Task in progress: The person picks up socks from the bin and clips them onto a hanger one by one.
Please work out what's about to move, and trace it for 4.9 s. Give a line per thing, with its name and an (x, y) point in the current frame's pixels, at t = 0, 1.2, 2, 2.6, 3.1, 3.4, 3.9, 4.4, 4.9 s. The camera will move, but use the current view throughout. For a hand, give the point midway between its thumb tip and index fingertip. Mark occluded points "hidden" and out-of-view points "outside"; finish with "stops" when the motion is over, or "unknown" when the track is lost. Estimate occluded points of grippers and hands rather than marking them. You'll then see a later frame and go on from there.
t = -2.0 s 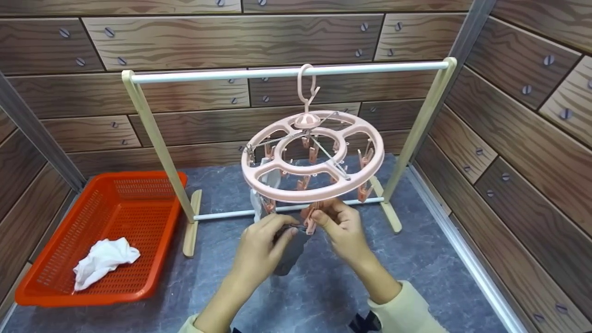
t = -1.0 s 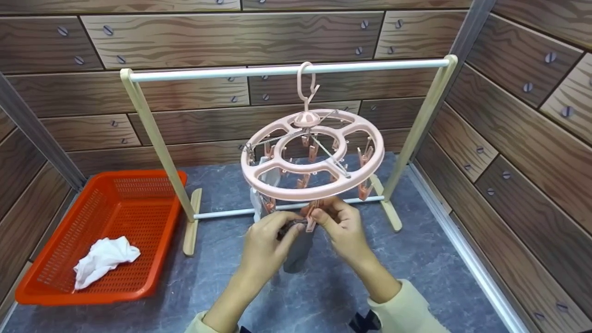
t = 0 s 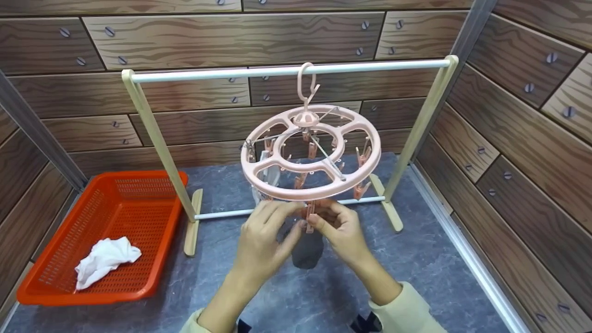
dark gray sock: (307, 248) (268, 219) stops
left hand: (311, 217) (317, 199) (301, 202) (300, 200) (302, 205) (311, 205) (308, 199) (305, 197) (302, 201)
right hand: (317, 215) (316, 220) (365, 186) (364, 177) (357, 189) (349, 194) (340, 196) (341, 201) (325, 216)

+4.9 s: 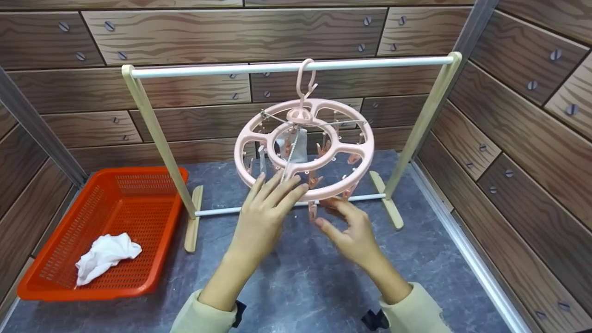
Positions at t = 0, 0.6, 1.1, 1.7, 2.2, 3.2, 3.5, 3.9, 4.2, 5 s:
white sock: (101, 259) (101, 259) (101, 259) (101, 259) (101, 259) (102, 254) (147, 245) (144, 245) (143, 239) (140, 244)
left hand: (303, 198) (304, 198) (301, 196) (257, 203) (175, 215) (160, 254) (164, 246) (155, 230) (147, 227) (168, 244)

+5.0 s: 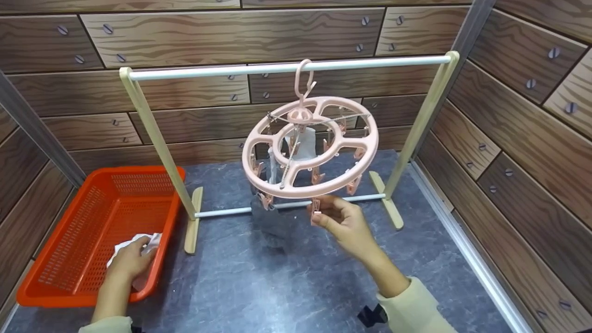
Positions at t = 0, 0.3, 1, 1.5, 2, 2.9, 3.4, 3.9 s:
white sock: (139, 246) (150, 241) (153, 230) (171, 230) (207, 242) (247, 246) (265, 246) (278, 246)
left hand: (168, 246) (171, 241) (158, 221) (185, 211) (219, 223) (262, 226) (282, 227) (293, 228)

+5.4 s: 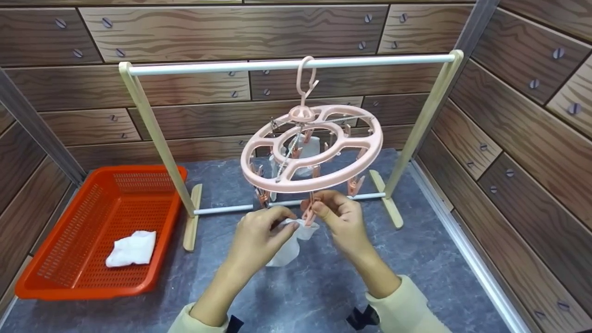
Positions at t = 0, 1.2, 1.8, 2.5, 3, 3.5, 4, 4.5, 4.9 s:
white sock: (289, 245) (296, 243) (296, 243) (295, 235) stops
left hand: (306, 225) (312, 222) (310, 221) (306, 199) (309, 189) (305, 193) (302, 194) (298, 194) (308, 202)
right hand: (321, 207) (319, 207) (317, 207) (316, 209) (315, 211) (314, 213) (351, 196) (358, 167) (354, 176)

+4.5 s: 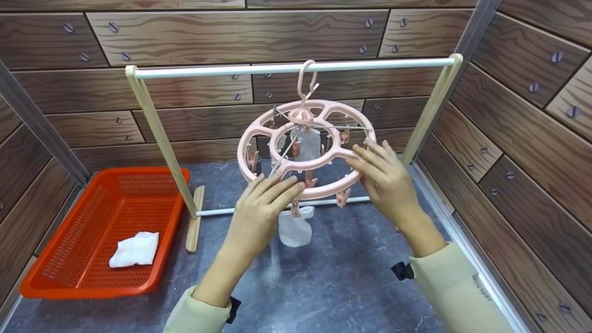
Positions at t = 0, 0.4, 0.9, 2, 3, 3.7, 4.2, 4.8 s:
left hand: (300, 196) (310, 203) (316, 201) (301, 195) (298, 194) (296, 194) (240, 195) (169, 215)
right hand: (359, 169) (355, 178) (346, 187) (329, 204) (308, 208) (307, 214) stops

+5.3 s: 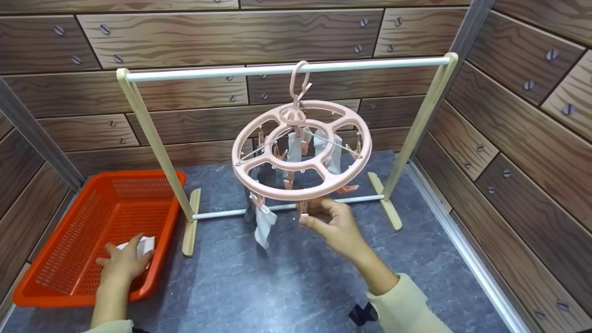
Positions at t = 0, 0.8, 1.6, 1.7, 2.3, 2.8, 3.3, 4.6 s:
white sock: (141, 247) (145, 254) (141, 239) (146, 228) (204, 231) (239, 232) (266, 236) (291, 239)
left hand: (161, 243) (158, 251) (148, 228) (154, 223) (202, 210) (243, 216) (275, 220) (304, 222)

